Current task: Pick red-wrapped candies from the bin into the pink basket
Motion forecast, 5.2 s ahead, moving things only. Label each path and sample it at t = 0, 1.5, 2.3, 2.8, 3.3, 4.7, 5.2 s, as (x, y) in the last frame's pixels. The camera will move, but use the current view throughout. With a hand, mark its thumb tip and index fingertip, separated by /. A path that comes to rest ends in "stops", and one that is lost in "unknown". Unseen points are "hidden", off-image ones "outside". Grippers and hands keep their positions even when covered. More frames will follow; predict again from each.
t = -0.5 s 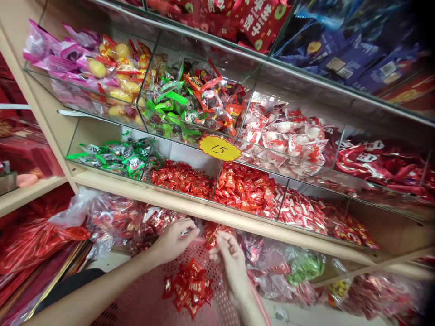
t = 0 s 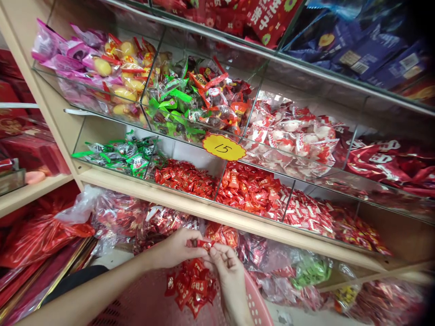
pink perforated plastic basket: (182, 299) (174, 303) (174, 302) (181, 297) (179, 295) (173, 302) (172, 306)
red-wrapped candy: (202, 244) (206, 246) (207, 275) hidden hidden hidden hidden
left hand: (207, 252)/(205, 253) (202, 240)/(196, 253) (201, 238)/(196, 252) (193, 240)/(198, 242) (194, 242)/(198, 244) (202, 236)/(203, 236) (199, 237)/(195, 242)
right hand: (213, 250)/(212, 247) (212, 253)/(209, 259) (208, 276)/(211, 286) (229, 234)/(233, 244) (243, 197)/(247, 196) (205, 243)/(208, 248) (208, 248)/(209, 257)

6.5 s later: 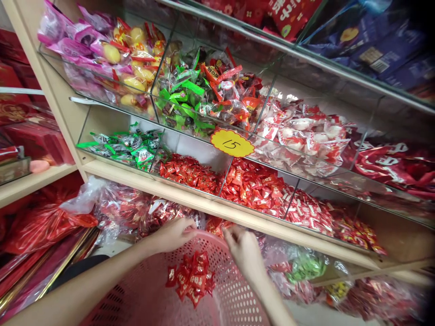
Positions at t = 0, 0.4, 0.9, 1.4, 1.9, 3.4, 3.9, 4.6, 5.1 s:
red-wrapped candy: hidden hidden (275, 188) (208, 245) (207, 247) hidden hidden hidden hidden
red-wrapped candy: hidden hidden hidden hidden hidden hidden (268, 192) (210, 241) (211, 241)
left hand: (197, 232)/(196, 236) (195, 234)/(196, 236) (195, 234)/(195, 237) (208, 240)/(205, 246) (202, 248)/(196, 255) (195, 231)/(195, 236) (195, 231)/(196, 236) (204, 233)/(205, 234) (205, 231)/(204, 236)
right hand: (226, 229)/(227, 242) (259, 192)/(260, 197) (269, 195)/(266, 198) (216, 240)/(215, 251) (214, 243)/(213, 252) (247, 194)/(249, 195) (262, 194)/(260, 194) (219, 244)/(217, 247) (221, 245)/(218, 250)

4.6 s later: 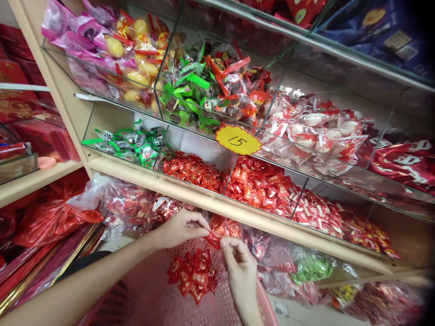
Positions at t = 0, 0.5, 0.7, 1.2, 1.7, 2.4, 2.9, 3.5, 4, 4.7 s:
pink perforated plastic basket: (181, 290) (183, 292) (184, 295) (183, 297) (182, 299) (180, 298) (180, 293) (180, 293) (180, 294) (180, 297)
red-wrapped candy: (213, 240) (214, 240) (212, 239) (205, 256) (203, 249) (200, 255) hidden hidden hidden hidden
red-wrapped candy: hidden hidden hidden hidden hidden hidden hidden (275, 199) (208, 240) (206, 247)
left hand: (208, 232)/(209, 233) (209, 230)/(208, 235) (210, 233)/(206, 236) (210, 239)/(209, 244) (205, 229)/(204, 236) (199, 230)/(201, 234) (199, 232)/(200, 235) (198, 232)/(202, 234) (209, 226)/(202, 241) (207, 236)/(206, 232)
right hand: (223, 243)/(221, 246) (225, 244)/(222, 249) (217, 252)/(221, 234) (212, 249)/(198, 252) (206, 253)/(203, 257) (191, 262)/(194, 264) (268, 200)/(265, 196) (269, 201)/(274, 201) (211, 251)/(209, 249) (209, 256)/(209, 238)

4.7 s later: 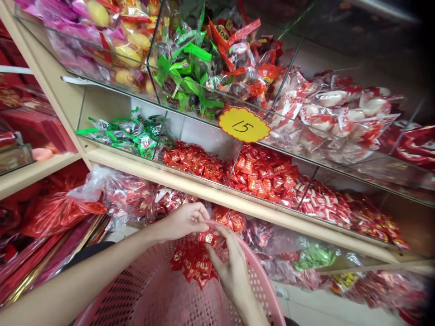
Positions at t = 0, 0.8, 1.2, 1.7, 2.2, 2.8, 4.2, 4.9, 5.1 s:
pink perforated plastic basket: (184, 287) (184, 287) (185, 282) (181, 286) (183, 285) (184, 282) (183, 275) (183, 283) (184, 289)
red-wrapped candy: (209, 238) (201, 245) hidden hidden hidden hidden hidden hidden hidden
red-wrapped candy: hidden hidden hidden (262, 183) (211, 245) (209, 246) hidden hidden hidden
red-wrapped candy: hidden hidden hidden hidden hidden hidden (241, 192) (209, 237) (212, 236)
left hand: (210, 227)/(209, 224) (201, 220)/(206, 217) (203, 221)/(206, 221) (201, 223)/(204, 225) (203, 221)/(204, 225) (202, 222)/(204, 225) (203, 214)/(206, 218) (213, 223)/(208, 231) (213, 220)/(209, 227)
right hand: (213, 247)/(212, 229) (204, 250)/(201, 240) (249, 192)/(254, 194) (253, 182)/(258, 192) (216, 247)/(219, 245) (214, 252)/(217, 247) (249, 205)/(247, 209) (218, 244)/(219, 254) (219, 241)/(220, 249)

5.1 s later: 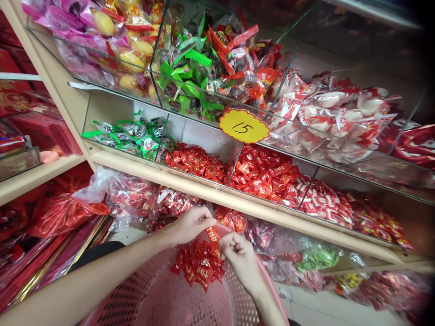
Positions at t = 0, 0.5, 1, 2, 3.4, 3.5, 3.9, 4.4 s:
pink perforated plastic basket: (186, 288) (185, 289) (188, 288) (188, 278) (187, 289) (187, 289) (188, 288) (188, 283)
red-wrapped candy: (213, 236) (213, 240) (213, 250) hidden hidden hidden hidden hidden
red-wrapped candy: hidden hidden hidden (266, 184) (214, 239) (215, 237) (218, 251) hidden
left hand: (214, 220)/(210, 227) (209, 209)/(205, 218) (207, 218)/(209, 222) (205, 219)/(207, 224) (214, 228)/(211, 234) (213, 225)/(211, 231) (206, 212)/(209, 217) (205, 220)/(208, 220)
right hand: (220, 241)/(221, 249) (218, 243)/(219, 257) (214, 244)/(221, 258) (262, 188)/(258, 181) (221, 243)/(219, 254) (224, 244)/(223, 256) (228, 249)/(230, 264) (223, 246)/(222, 254)

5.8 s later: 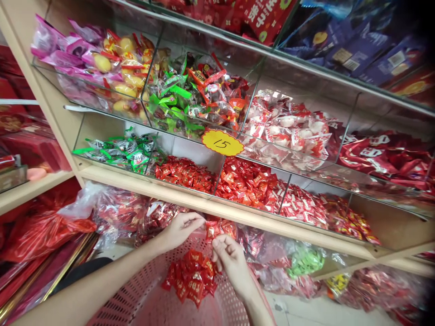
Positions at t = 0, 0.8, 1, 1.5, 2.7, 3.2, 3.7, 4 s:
pink perforated plastic basket: (180, 292) (182, 293) (182, 294) (182, 297) (188, 266) (182, 275) (165, 297) (173, 302)
red-wrapped candy: (211, 232) (208, 242) (212, 248) (215, 266) hidden hidden hidden hidden
red-wrapped candy: hidden hidden hidden hidden hidden (226, 208) (196, 239) (205, 246)
left hand: (204, 223)/(206, 227) (207, 231)/(205, 240) (202, 224)/(205, 230) (198, 226)/(202, 227) (195, 231)/(198, 235) (195, 233)/(198, 235) (190, 236)/(190, 242) (198, 236)/(196, 244)
right hand: (215, 241)/(214, 250) (213, 250)/(211, 255) (217, 254)/(218, 262) (219, 261)/(219, 271) (244, 177)/(252, 184) (227, 213)/(230, 211) (198, 248)/(201, 238) (208, 254)/(208, 247)

